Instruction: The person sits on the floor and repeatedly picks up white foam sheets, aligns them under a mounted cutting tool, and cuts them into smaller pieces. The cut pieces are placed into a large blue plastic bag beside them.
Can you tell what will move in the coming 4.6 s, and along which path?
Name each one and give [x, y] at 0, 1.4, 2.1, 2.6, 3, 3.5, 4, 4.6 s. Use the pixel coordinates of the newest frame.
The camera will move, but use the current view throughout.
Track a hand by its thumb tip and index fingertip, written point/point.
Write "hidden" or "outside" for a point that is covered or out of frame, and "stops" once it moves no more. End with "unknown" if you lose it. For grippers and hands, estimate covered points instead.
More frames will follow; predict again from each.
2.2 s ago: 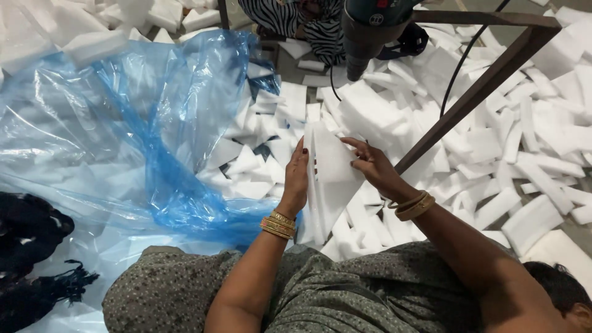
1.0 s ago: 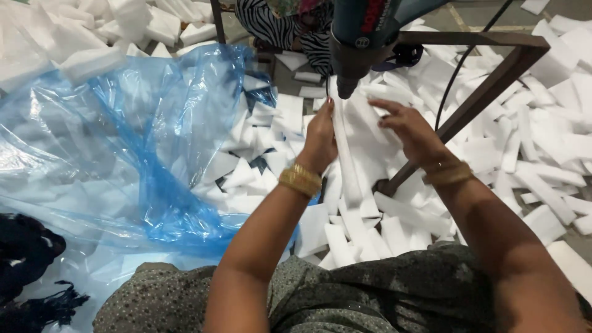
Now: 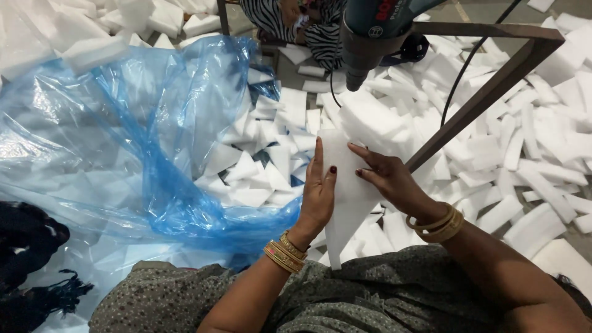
white foam corner piece: [350, 190] [347, 147] [347, 182] [339, 156] [327, 107] [362, 167] [363, 192] [348, 193]
left hand: [335, 168]/[319, 138] [322, 175]/[303, 148] [340, 183]/[335, 148] [331, 153]/[328, 121] [318, 103]/[313, 73] [354, 171]/[349, 137] [360, 191]/[356, 152] [345, 190]/[340, 152]
right hand: [358, 174]/[348, 145] [396, 128]/[404, 116] [365, 145]/[348, 142] [363, 114]/[349, 118] [356, 57]/[332, 59] [380, 132]/[363, 139] [379, 160]/[366, 142] [359, 160]/[345, 140]

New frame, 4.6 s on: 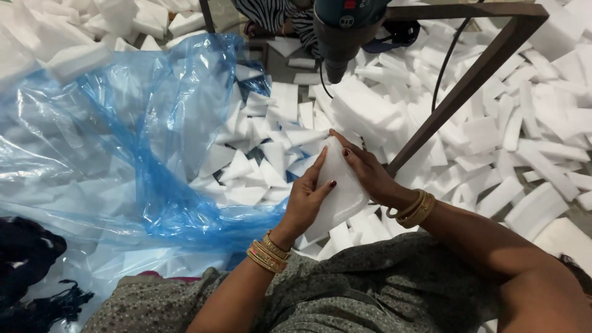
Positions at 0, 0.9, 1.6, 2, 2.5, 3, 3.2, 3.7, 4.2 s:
white foam corner piece: [337, 188] [325, 182] [310, 171] [328, 177] [343, 184] [331, 138] [321, 111] [338, 164] [346, 186]
left hand: [334, 184]/[326, 147] [322, 180]/[312, 140] [294, 161]/[286, 133] [317, 179]/[304, 137] [336, 191]/[325, 146] [325, 137]/[319, 99] [313, 106]/[308, 65] [333, 165]/[327, 125] [342, 187]/[334, 142]
right hand: [346, 153]/[332, 133] [350, 140]/[336, 123] [323, 203]/[308, 190] [349, 147]/[340, 130] [354, 149]/[340, 143] [357, 90]/[327, 101] [352, 57]/[318, 69] [352, 126]/[337, 116] [354, 151]/[341, 133]

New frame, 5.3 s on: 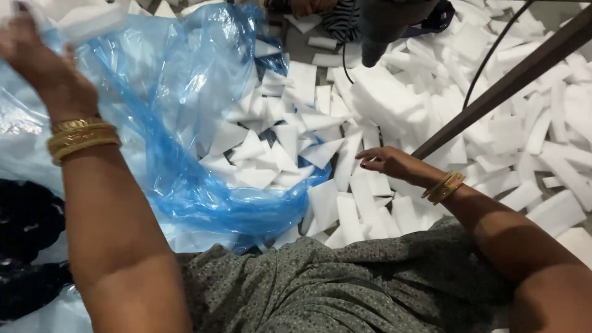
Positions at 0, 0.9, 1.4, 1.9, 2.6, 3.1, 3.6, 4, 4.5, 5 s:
square white foam sheet: hidden hidden [310, 157] [337, 147] [346, 147] [343, 139] [334, 147] [341, 152] hidden hidden
long white foam strip: hidden hidden hidden hidden [361, 95] [346, 87] [336, 96] [342, 116] [447, 192] [342, 145]
triangular white foam piece: hidden hidden hidden hidden hidden hidden hidden hidden [289, 179] [301, 188]
left hand: [27, 23]/[12, 13] [272, 195]/[258, 172] [292, 161]/[298, 147] [317, 133]/[317, 126] [327, 147]/[325, 137] [321, 142]/[327, 135] [316, 148]/[316, 136] [335, 163]/[340, 148] [259, 153]/[251, 149] [294, 202]/[291, 182]
right hand: [363, 166]/[358, 159] [362, 197]/[349, 182] [352, 221]/[342, 220] [348, 175]/[351, 169] [376, 131]/[353, 127] [362, 140]/[350, 136] [354, 146]/[350, 137] [352, 148]/[353, 139] [459, 193]/[465, 176] [366, 160]/[369, 147]

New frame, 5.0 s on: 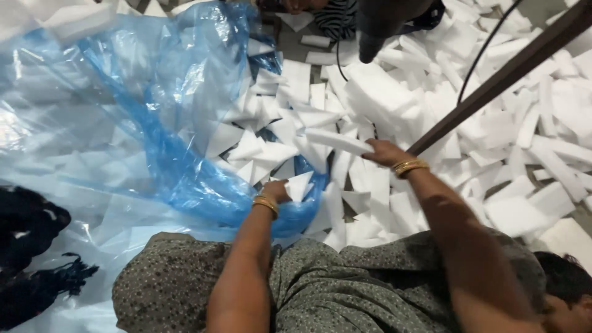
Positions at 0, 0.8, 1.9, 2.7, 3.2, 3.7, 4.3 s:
long white foam strip: [339, 142] [352, 119] [312, 146] [321, 174] [325, 164] [328, 168] [311, 158]
triangular white foam piece: [299, 186] [314, 152] [330, 135] [340, 135] [347, 142] [345, 142] [338, 142]
left hand: [292, 200]/[288, 180] [311, 148]/[302, 141] [317, 138]/[324, 126] [314, 132]/[319, 126] [324, 136]/[323, 120] [324, 135]/[324, 116] [300, 128]/[310, 117]
right hand: [363, 156]/[366, 143] [362, 143]/[363, 137] [346, 132]/[343, 127] [365, 130]/[369, 124] [355, 140]/[349, 118] [352, 140]/[348, 120] [364, 149]/[353, 146]

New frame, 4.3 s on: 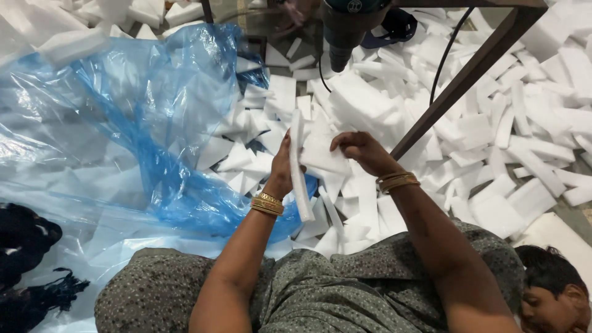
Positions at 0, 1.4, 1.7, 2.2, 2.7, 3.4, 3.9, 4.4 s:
long white foam strip: [298, 166] [344, 125] [341, 142] [333, 177] [329, 180] [287, 163] [266, 153] [264, 156]
triangular white foam piece: [322, 150] [364, 111] [362, 111] [355, 145] [348, 150] [307, 171] [292, 162] [289, 168]
left hand: [285, 138]/[295, 127] [332, 83]/[343, 85] [337, 112]/[338, 94] [322, 141]/[329, 120] [320, 151]/[318, 124] [279, 136]/[296, 141] [257, 141]/[265, 135] [257, 140]/[262, 132]
right hand: [347, 156]/[337, 153] [369, 104]/[359, 85] [371, 110]/[357, 90] [365, 143]/[354, 121] [358, 145]/[347, 124] [320, 173]/[314, 171] [327, 179]/[322, 170] [344, 160]/[340, 152]

